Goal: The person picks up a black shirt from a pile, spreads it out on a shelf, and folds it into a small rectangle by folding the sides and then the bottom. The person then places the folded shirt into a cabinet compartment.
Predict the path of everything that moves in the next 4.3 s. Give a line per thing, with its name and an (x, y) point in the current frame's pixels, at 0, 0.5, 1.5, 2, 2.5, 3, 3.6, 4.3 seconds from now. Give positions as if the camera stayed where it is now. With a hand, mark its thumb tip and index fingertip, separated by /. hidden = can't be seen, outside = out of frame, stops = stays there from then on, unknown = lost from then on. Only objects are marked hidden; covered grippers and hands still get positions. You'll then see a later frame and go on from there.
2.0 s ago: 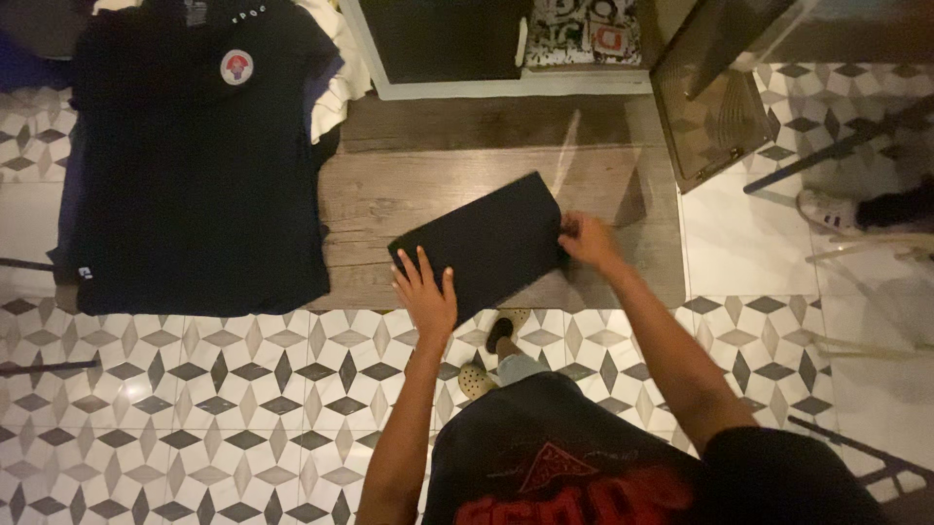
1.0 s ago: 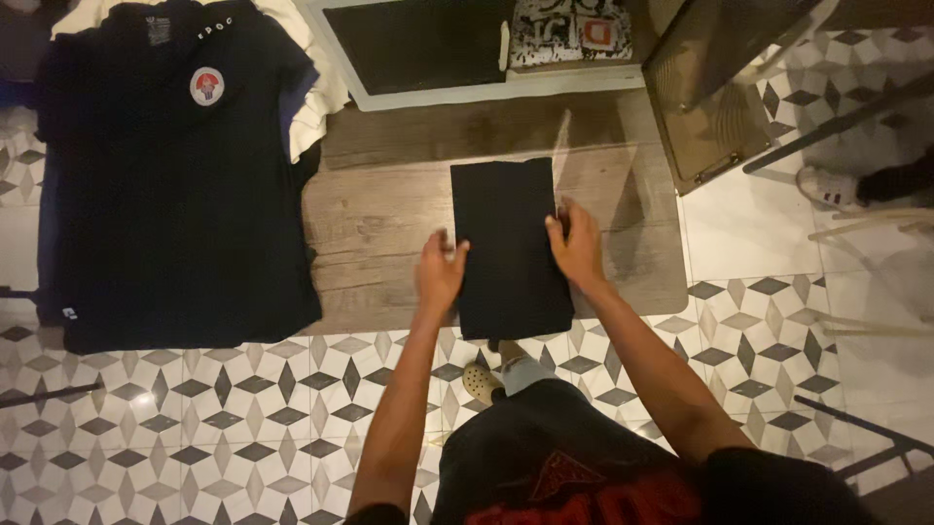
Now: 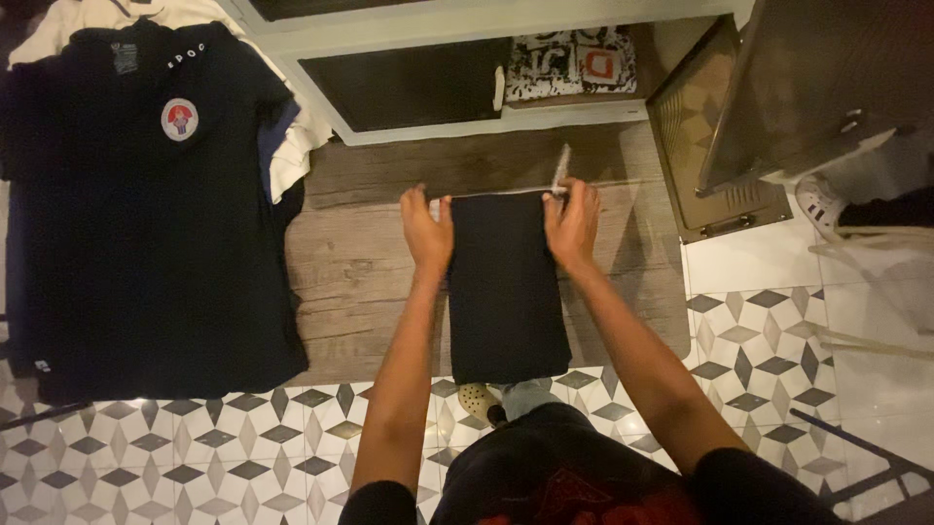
black folded polo shirt: (508, 287) (504, 287) (492, 267) (490, 276) (491, 276) (492, 289) (492, 283) (496, 241)
left hand: (444, 198)/(422, 186) (475, 245)/(451, 214) (462, 327)/(431, 307) (450, 319)/(423, 297) (452, 314)/(449, 301) (439, 289)/(419, 262) (486, 285)/(500, 259) (469, 257)/(467, 246)
right hand: (544, 200)/(556, 194) (515, 239)/(537, 201) (534, 324)/(558, 298) (537, 344)/(561, 307) (516, 372)/(509, 329) (527, 359)/(501, 328) (532, 349)/(506, 318) (484, 184)/(500, 180)

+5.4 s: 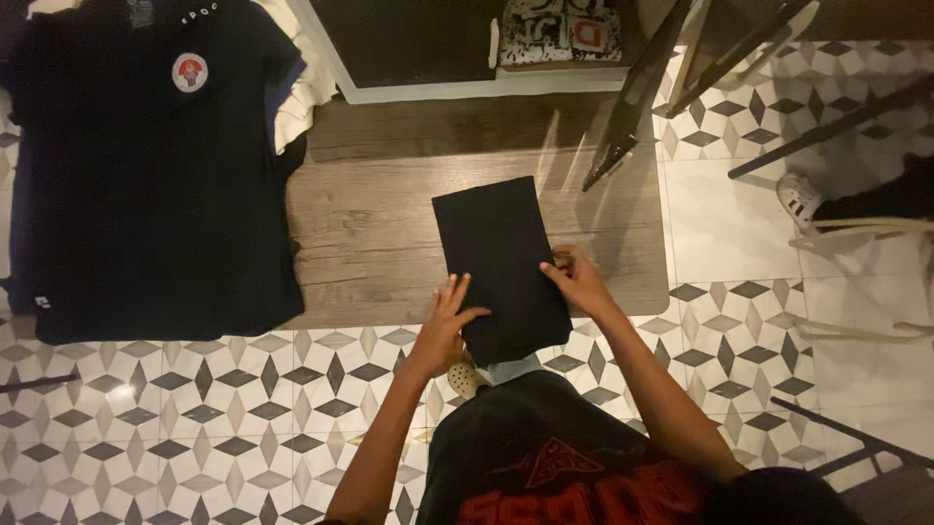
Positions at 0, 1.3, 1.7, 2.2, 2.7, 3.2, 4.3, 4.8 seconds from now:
black folded polo shirt: (501, 268) (481, 243) (482, 250) (489, 252) (480, 246) (487, 122) (484, 217) (483, 209)
left hand: (465, 347)/(485, 315) (436, 297)/(445, 282) (438, 299)/(445, 283) (452, 255)/(424, 245) (431, 225)/(438, 232) (421, 176)/(417, 162) (434, 225)/(439, 237) (460, 210)/(442, 200)
right hand: (543, 266)/(551, 253) (532, 253)/(511, 252) (538, 269)/(506, 258) (526, 229)/(538, 218) (513, 214)/(517, 209) (538, 163)/(548, 139) (530, 211)/(529, 204) (524, 188)/(522, 177)

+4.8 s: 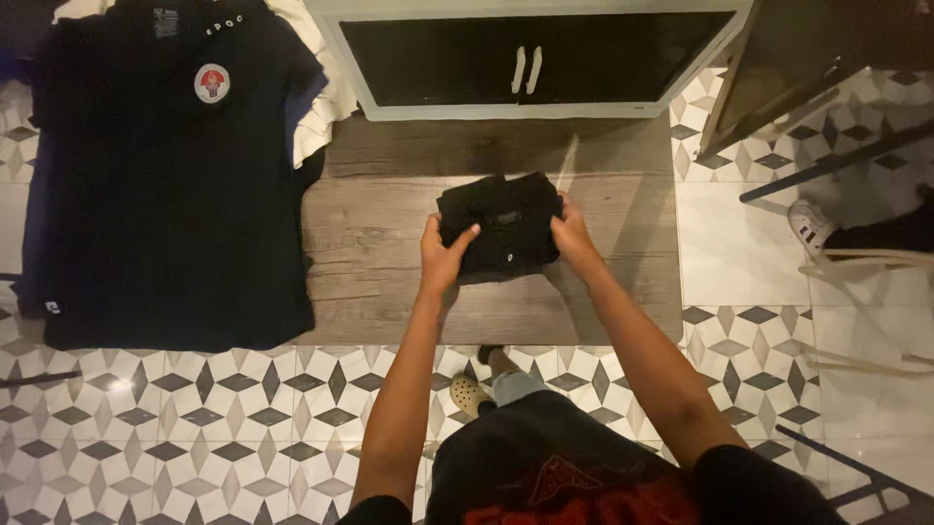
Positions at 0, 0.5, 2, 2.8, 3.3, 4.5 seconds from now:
black folded polo shirt: (499, 227) (497, 233) (495, 224) (490, 232) (493, 232) (481, 234)
small tinted cabinet door: (435, 61) (435, 61) (435, 61) (435, 61) (435, 61) (422, 101)
small tinted cabinet door: (617, 57) (617, 57) (617, 57) (617, 57) (617, 57) (643, 85)
left hand: (477, 229)/(458, 217) (461, 213)/(443, 205) (491, 218)/(479, 189) (461, 255)/(438, 235) (455, 245)/(433, 235) (501, 178)/(480, 158)
right hand: (541, 209)/(538, 197) (534, 191)/(526, 184) (501, 224)/(505, 188) (518, 253)/(532, 220) (550, 232)/(557, 224) (545, 167)/(568, 148)

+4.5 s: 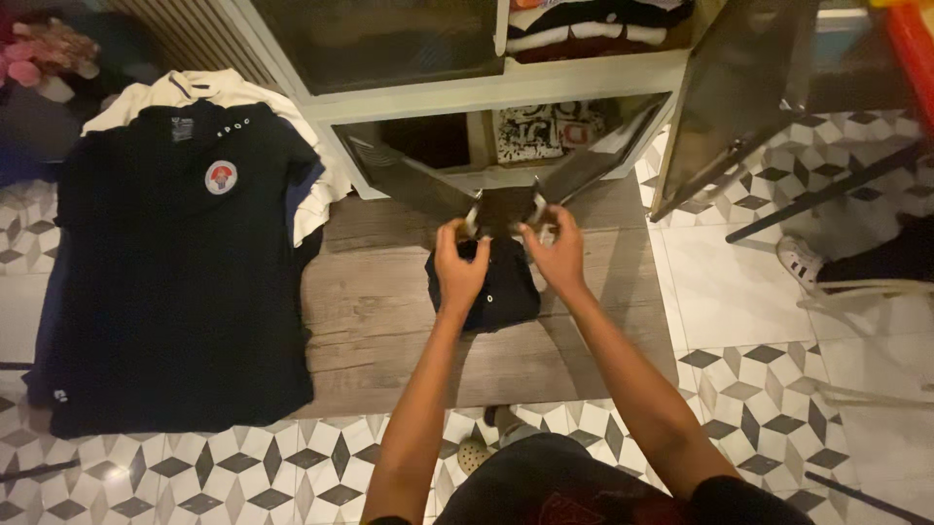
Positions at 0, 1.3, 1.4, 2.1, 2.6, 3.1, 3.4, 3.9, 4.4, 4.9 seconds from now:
black folded polo shirt: (486, 284) (486, 284) (486, 284) (486, 284) (486, 284) (467, 290) (481, 284) (466, 199) (442, 120) (433, 111)
small tinted cabinet door: (409, 178) (310, 198) (312, 197) stops
small tinted cabinet door: (601, 150) (707, 168) (707, 165) (686, 163) (671, 157) stops
left hand: (485, 238)/(465, 222) (282, 284)/(266, 269) (286, 285)/(263, 269) (324, 286)/(275, 285) (453, 324)/(414, 327) (444, 306)/(424, 295) (443, 289)/(435, 273) (413, 189)/(424, 200) (397, 126)/(398, 124) (384, 97)/(373, 86)
right hand: (524, 226)/(543, 208) (719, 239)/(759, 231) (715, 241)/(756, 232) (687, 255)/(739, 245) (523, 295)/(532, 273) (517, 276)/(527, 290) (524, 269)/(512, 270) (523, 176)/(532, 173) (492, 114)/(486, 110) (469, 76)/(473, 74)

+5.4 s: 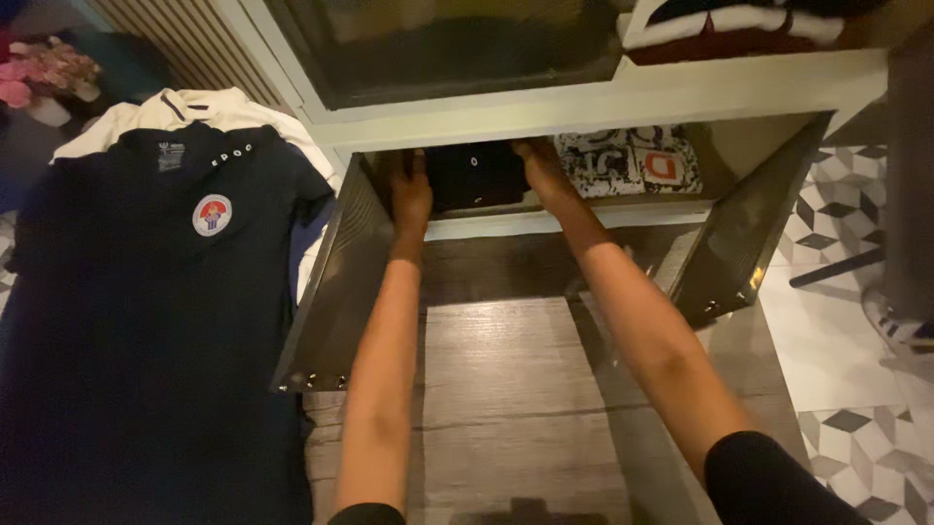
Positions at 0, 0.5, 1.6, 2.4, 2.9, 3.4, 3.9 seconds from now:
left hand: (419, 153)/(407, 140) (420, 152)/(403, 137) (442, 164)/(425, 146) (476, 161)/(464, 140) (472, 159)/(462, 134) (474, 162)/(464, 138) (474, 166)/(448, 135)
right hand: (518, 146)/(516, 129) (513, 151)/(525, 123) (530, 141)/(546, 127) (494, 160)/(496, 127) (494, 161)/(498, 132) (494, 164)/(500, 131) (499, 172)/(518, 126)

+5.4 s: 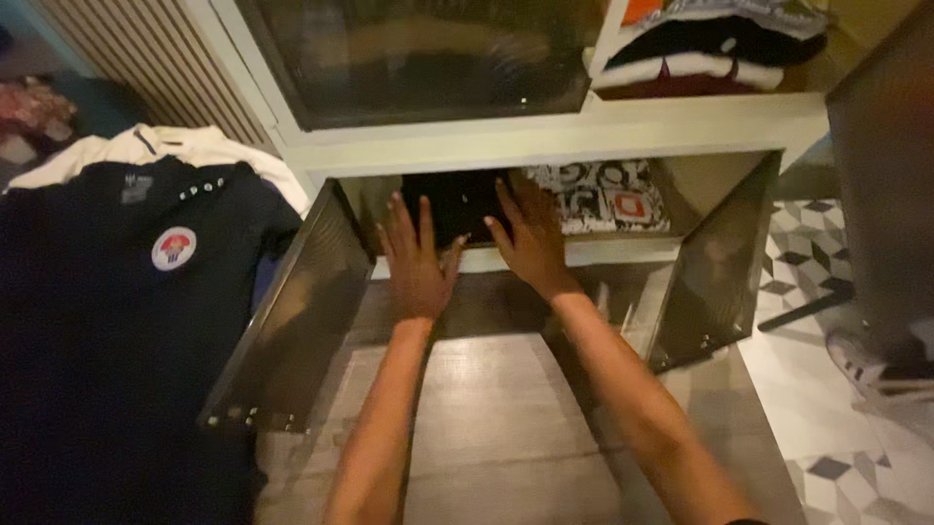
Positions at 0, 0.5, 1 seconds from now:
left hand: (463, 237)/(422, 194) (480, 398)/(456, 360) (480, 511)/(454, 476)
right hand: (486, 219)/(499, 179) (516, 376)/(524, 336) (553, 465)/(557, 420)

